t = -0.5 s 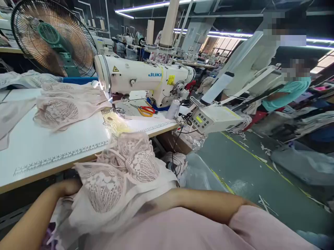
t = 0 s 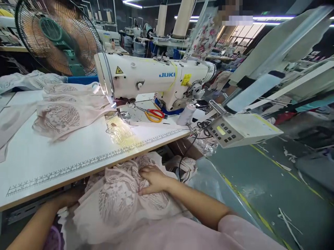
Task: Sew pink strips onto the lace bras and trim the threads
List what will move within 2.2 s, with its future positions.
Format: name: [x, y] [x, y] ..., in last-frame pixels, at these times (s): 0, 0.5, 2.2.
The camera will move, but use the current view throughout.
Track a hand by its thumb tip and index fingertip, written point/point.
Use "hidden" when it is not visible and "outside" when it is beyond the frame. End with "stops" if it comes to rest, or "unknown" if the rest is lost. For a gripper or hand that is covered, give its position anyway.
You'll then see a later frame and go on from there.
stack of pink lace bras: [128, 196] [131, 192] [145, 163]
left hand: [83, 185]/[89, 187] [119, 219]/[127, 199] unknown
right hand: [141, 195]/[138, 174] [155, 178]/[151, 166] [113, 127]/[114, 126]

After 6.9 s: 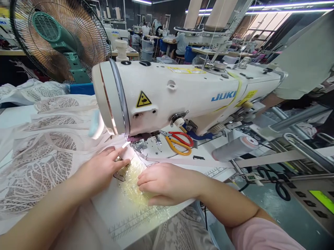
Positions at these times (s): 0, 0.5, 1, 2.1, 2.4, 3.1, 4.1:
pink lace bra: [39, 179] [41, 177] [39, 175] [30, 158] stops
pink lace bra: hidden hidden hidden outside [28, 230] [58, 218] [34, 209]
left hand: [103, 164]/[129, 161] [105, 164]/[128, 159] [106, 155]/[123, 149] [18, 198]/[20, 203] [43, 162]/[44, 172] [120, 161]/[121, 159] [122, 164]/[128, 153]

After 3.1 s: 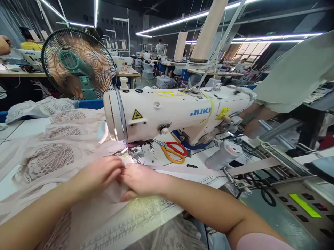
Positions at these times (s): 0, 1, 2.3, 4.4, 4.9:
pink lace bra: [60, 219] [42, 208] [46, 201] [60, 139] [60, 139]
pink lace bra: hidden hidden hidden outside [51, 217]
left hand: [119, 167]/[121, 166] [122, 171]/[128, 161] [119, 181]/[130, 176] unknown
right hand: [119, 200]/[115, 178] [132, 207]/[129, 185] [132, 192]/[134, 177] outside [123, 217]/[120, 194]

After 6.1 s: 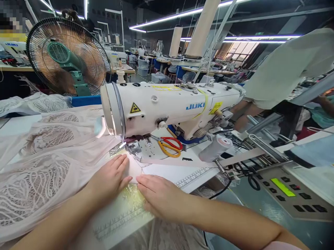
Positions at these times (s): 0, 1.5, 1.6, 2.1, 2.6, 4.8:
pink lace bra: [32, 191] [48, 172] [48, 171] [44, 168] [49, 160] [40, 163]
left hand: [130, 176]/[128, 159] [111, 171]/[128, 166] [110, 169]/[128, 164] [111, 166]/[127, 164] [110, 161]/[123, 157] unknown
right hand: [141, 206]/[136, 188] [131, 194]/[130, 177] [132, 194]/[130, 178] [132, 193]/[130, 178] [132, 194]/[129, 178] [116, 188]/[114, 172]

